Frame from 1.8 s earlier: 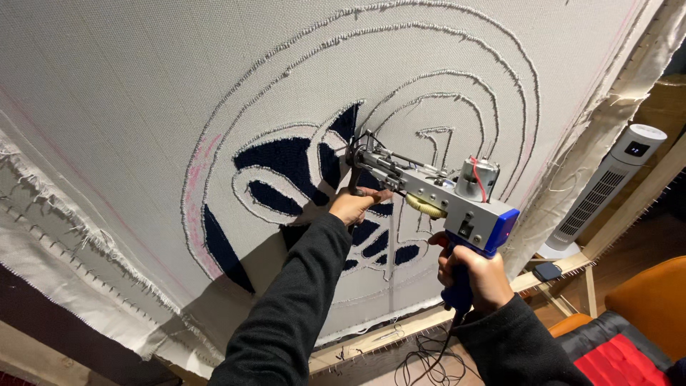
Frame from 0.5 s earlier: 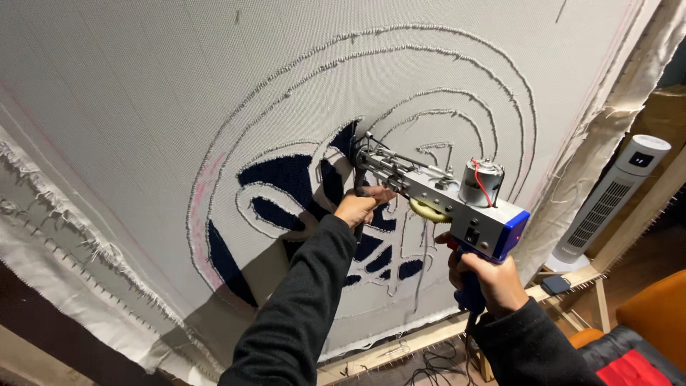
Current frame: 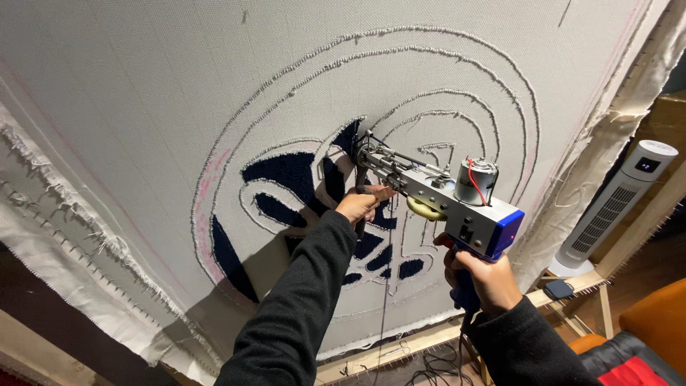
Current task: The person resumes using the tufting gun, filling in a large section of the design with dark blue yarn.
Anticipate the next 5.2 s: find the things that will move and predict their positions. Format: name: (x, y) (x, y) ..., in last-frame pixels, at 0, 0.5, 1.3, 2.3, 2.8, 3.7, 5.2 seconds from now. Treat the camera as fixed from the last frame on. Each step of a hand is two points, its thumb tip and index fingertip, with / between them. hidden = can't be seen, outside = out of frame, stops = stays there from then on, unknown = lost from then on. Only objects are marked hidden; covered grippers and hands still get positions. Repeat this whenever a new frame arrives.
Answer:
silver and blue tufting gun: (444, 200) (441, 195) (446, 182) (495, 202) (526, 215) (515, 240) (516, 257)
left hand: (399, 193)/(390, 193) (393, 193)/(389, 191) (394, 181)/(394, 174) (417, 203)/(426, 201) (439, 212)/(444, 214) (376, 169)/(364, 164) (364, 166)/(352, 175)
right hand: (447, 264)/(456, 280) (442, 256)/(443, 268) (448, 247)/(453, 261) (517, 284)/(489, 249) (548, 307)/(516, 272) (534, 326)/(522, 298) (533, 344)/(508, 311)

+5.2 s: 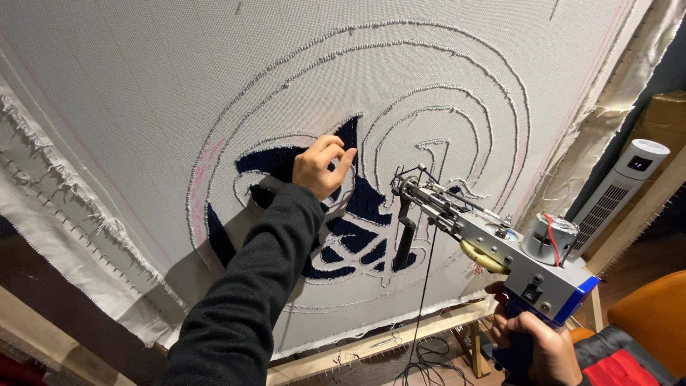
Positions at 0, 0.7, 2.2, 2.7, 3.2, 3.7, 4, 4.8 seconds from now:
silver and blue tufting gun: (497, 244) (495, 249) (490, 252) (469, 240) (459, 231) (453, 225) (440, 216) (421, 200)
left hand: (354, 155)/(342, 165) (355, 111)/(348, 116) (417, 263)/(420, 262) (410, 238)/(411, 235) (403, 228)/(402, 233) (401, 226)/(399, 231) (393, 215)/(391, 224) (380, 200)/(379, 203)
right hand: (510, 326)/(488, 296) (508, 333)/(504, 314) (509, 335)/(486, 306) (490, 320)/(475, 291) (475, 306)/(455, 276) (467, 300)/(449, 273) (451, 287)/(435, 262) (429, 263)/(421, 250)

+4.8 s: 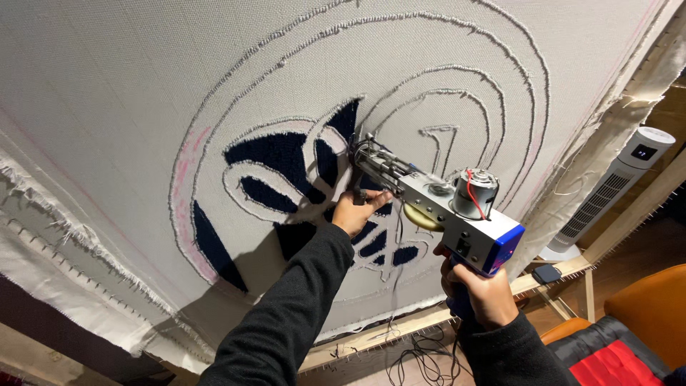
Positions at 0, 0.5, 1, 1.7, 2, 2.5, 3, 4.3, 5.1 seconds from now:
silver and blue tufting gun: (437, 202) (446, 198) (478, 225) (511, 242) (519, 243) (524, 246) (514, 249) (496, 235) (475, 218)
left hand: (390, 199)/(388, 202) (393, 193)/(389, 193) (417, 222)/(418, 220) (434, 235)/(432, 233) (429, 244)/(424, 222) (366, 158)/(366, 156) (397, 222)/(392, 212) (430, 244)/(429, 224) (418, 225)/(416, 214)
right hand: (448, 274)/(438, 258) (457, 265)/(452, 246) (501, 308)/(481, 270) (536, 331)/(514, 293) (540, 332)/(523, 294) (543, 334)/(517, 297) (536, 338)/(511, 294) (521, 324)/(493, 288) (492, 300)/(468, 269)

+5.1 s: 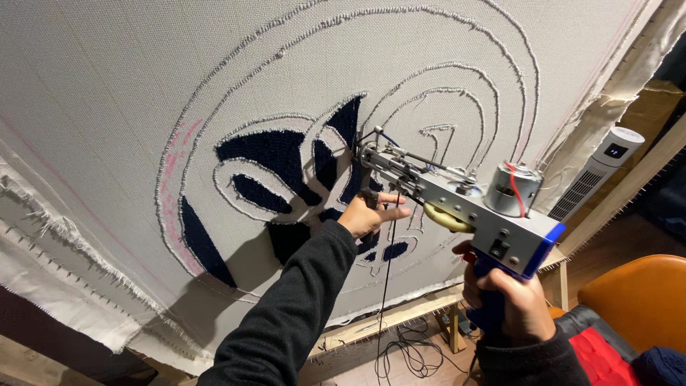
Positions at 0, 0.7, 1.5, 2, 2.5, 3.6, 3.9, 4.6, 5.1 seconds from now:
silver and blue tufting gun: (464, 208) (428, 196) (467, 212) (515, 233) (499, 250) (467, 277) (476, 291) (530, 282) (536, 278)
left hand: (409, 216)/(407, 205) (384, 186)/(380, 188) (406, 208)/(412, 206) (435, 220)/(425, 222) (429, 247)/(422, 249) (392, 257)/(390, 249) (401, 281)/(389, 249) (378, 216)/(375, 168) (371, 240)/(373, 198)
right hand: (481, 286)/(458, 257) (438, 260)/(432, 246) (483, 288)/(469, 253) (532, 319)/(498, 283) (516, 327)/(502, 293) (479, 316)/(491, 290) (496, 333)/(481, 322) (568, 334)/(540, 326) (574, 323)/(553, 313)

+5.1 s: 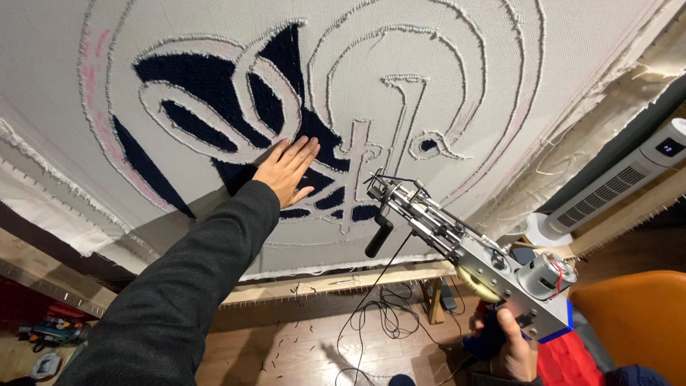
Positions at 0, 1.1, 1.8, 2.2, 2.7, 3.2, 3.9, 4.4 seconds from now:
silver and blue tufting gun: (482, 265) (414, 307) (394, 293) (389, 292) (392, 300) (394, 272) (380, 217) (378, 205)
left hand: (317, 194)/(320, 149) (339, 271)/(347, 250) (318, 260)/(326, 256) (324, 261)/(327, 257) (324, 260)/(331, 246) (322, 233)/(315, 234) (313, 190)/(296, 198) (310, 183)/(296, 193)
right hand: (504, 317)/(490, 303) (408, 346)/(407, 357) (406, 339)/(401, 326) (371, 346)/(379, 343) (379, 354)/(383, 343) (374, 327)/(379, 330) (361, 282)/(369, 271) (361, 271)/(374, 255)

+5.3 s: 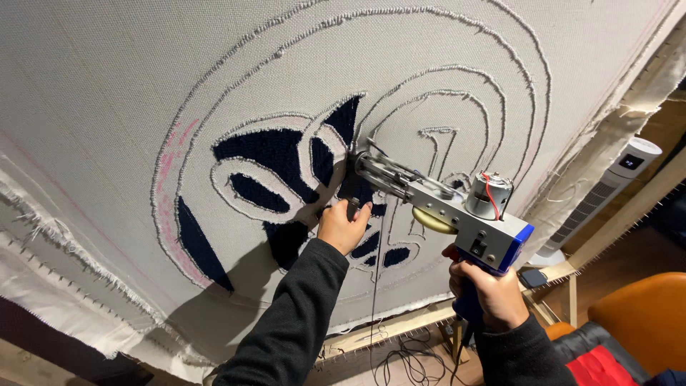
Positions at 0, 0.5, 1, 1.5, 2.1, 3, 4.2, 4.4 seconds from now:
silver and blue tufting gun: (448, 208) (456, 201) (460, 194) (455, 193) (458, 183) (462, 173) (468, 157) (474, 155)
left hand: (369, 210)/(351, 229) (375, 202)/(357, 223) (376, 198)/(360, 217) (386, 195)/(361, 213) (389, 186)/(360, 203) (382, 181)/(361, 199) (381, 167)/(362, 183) (384, 160)/(366, 180)
right hand: (454, 271)/(448, 261) (466, 262)/(458, 252) (475, 257)/(466, 241) (472, 255)/(465, 239) (474, 239)/(462, 235) (478, 236)/(486, 249) (482, 223)/(488, 238) (488, 222)/(494, 233)

